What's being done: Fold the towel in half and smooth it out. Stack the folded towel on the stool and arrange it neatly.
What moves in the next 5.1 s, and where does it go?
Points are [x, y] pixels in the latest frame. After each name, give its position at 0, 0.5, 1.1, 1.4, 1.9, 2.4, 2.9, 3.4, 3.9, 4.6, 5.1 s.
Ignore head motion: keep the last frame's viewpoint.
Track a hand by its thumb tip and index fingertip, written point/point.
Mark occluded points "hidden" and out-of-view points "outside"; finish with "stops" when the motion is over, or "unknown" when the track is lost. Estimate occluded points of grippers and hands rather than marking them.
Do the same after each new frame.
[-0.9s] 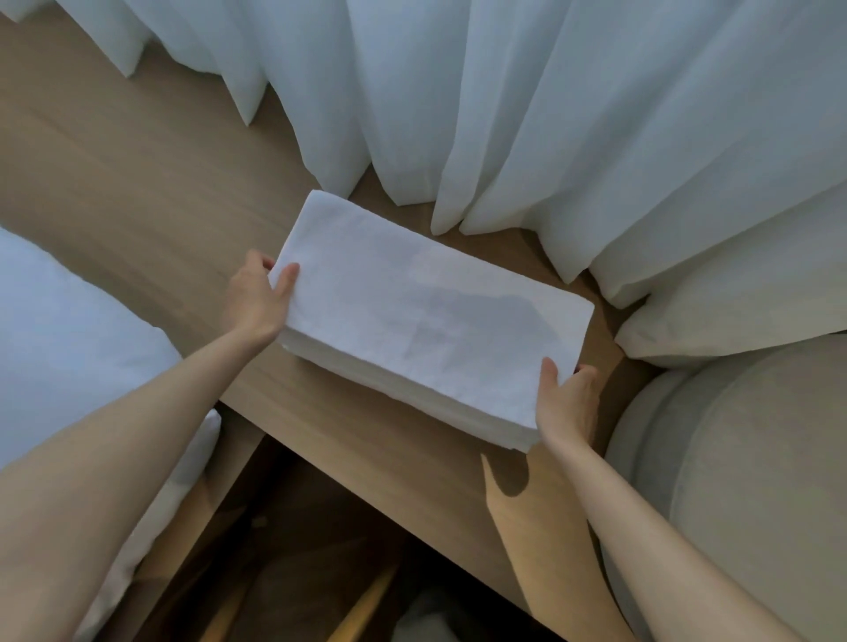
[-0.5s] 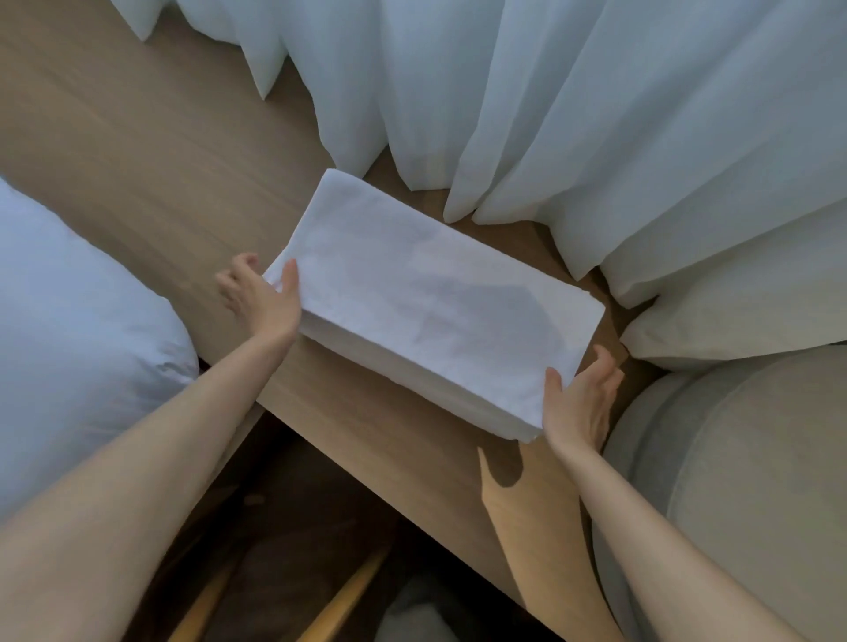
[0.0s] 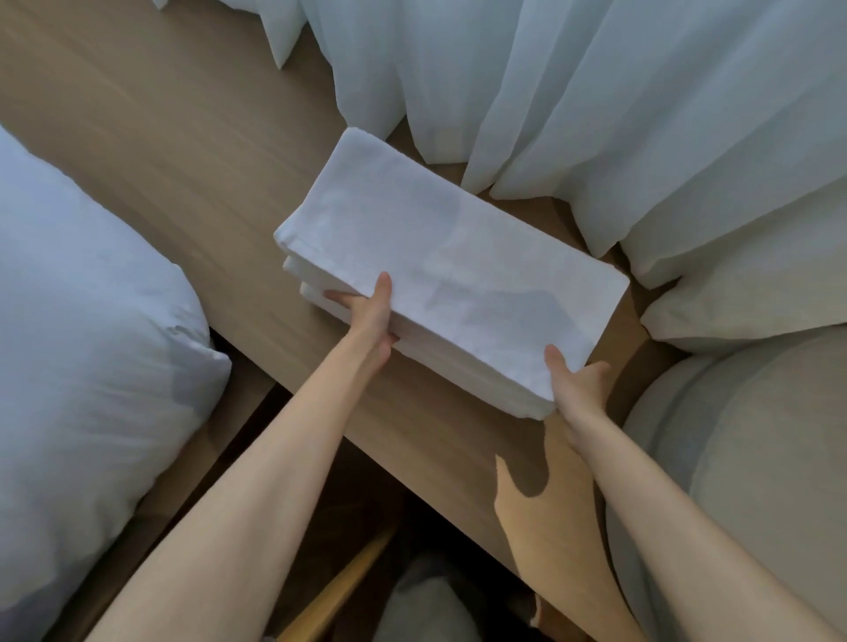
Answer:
stack of folded white towels: [447, 275] [447, 290] [447, 317] [440, 327] [429, 341] [430, 327] [435, 332] [435, 338] [436, 335] [430, 330] [428, 325]
left hand: [388, 272]/[323, 294] [459, 325]/[401, 329] [423, 339]/[407, 330] [463, 375]/[454, 364] [446, 365]/[444, 359] [433, 348]/[434, 359] [399, 340]/[406, 343] [324, 262]/[321, 272] [316, 273]/[319, 273] [361, 310]/[330, 303] [493, 405]/[522, 336]
right hand: [553, 345]/[586, 357] [553, 361]/[549, 382] [565, 376]/[547, 377] [533, 401]/[536, 402] [522, 409]/[559, 399] [498, 366]/[494, 328] [506, 380]/[488, 340] [487, 367]/[477, 331] [528, 384]/[512, 332] [537, 413]/[539, 369] [561, 365]/[565, 343]

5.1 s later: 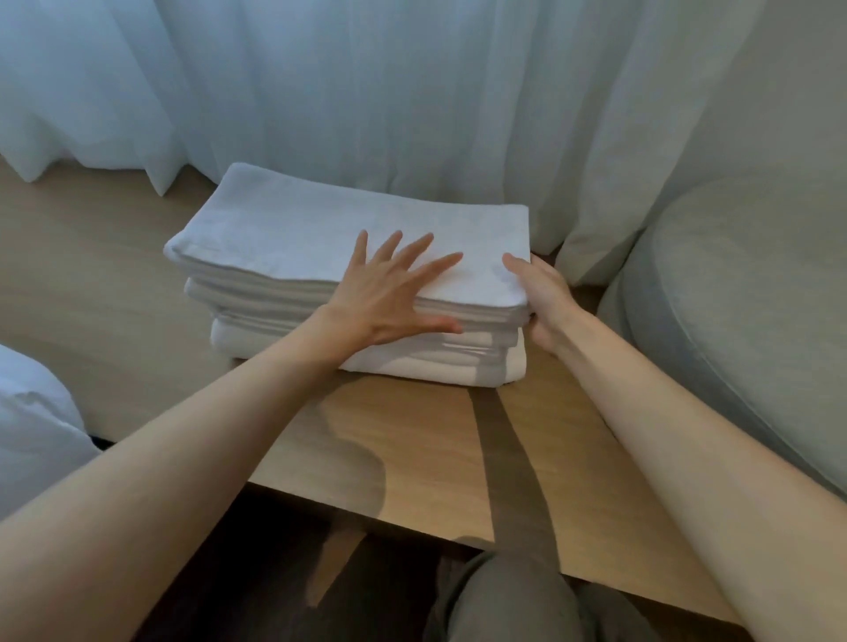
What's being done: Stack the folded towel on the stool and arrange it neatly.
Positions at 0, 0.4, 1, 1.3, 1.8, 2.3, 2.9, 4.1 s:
stack of folded white towels: [360, 275] [360, 274] [371, 273] stops
left hand: [458, 320]/[454, 247] [459, 310]/[438, 246] [351, 237]/[357, 206] [354, 229]/[331, 198] [239, 220]/[219, 196] [241, 341]/[207, 297] [268, 334]/[226, 314] [250, 266]/[200, 258]
right hand: [502, 261]/[496, 255] [508, 264]/[502, 247] [399, 247]/[401, 213] [389, 242]/[401, 214] [463, 252]/[476, 231] [461, 367]/[491, 336] [486, 353]/[501, 356] [483, 321]/[505, 312]

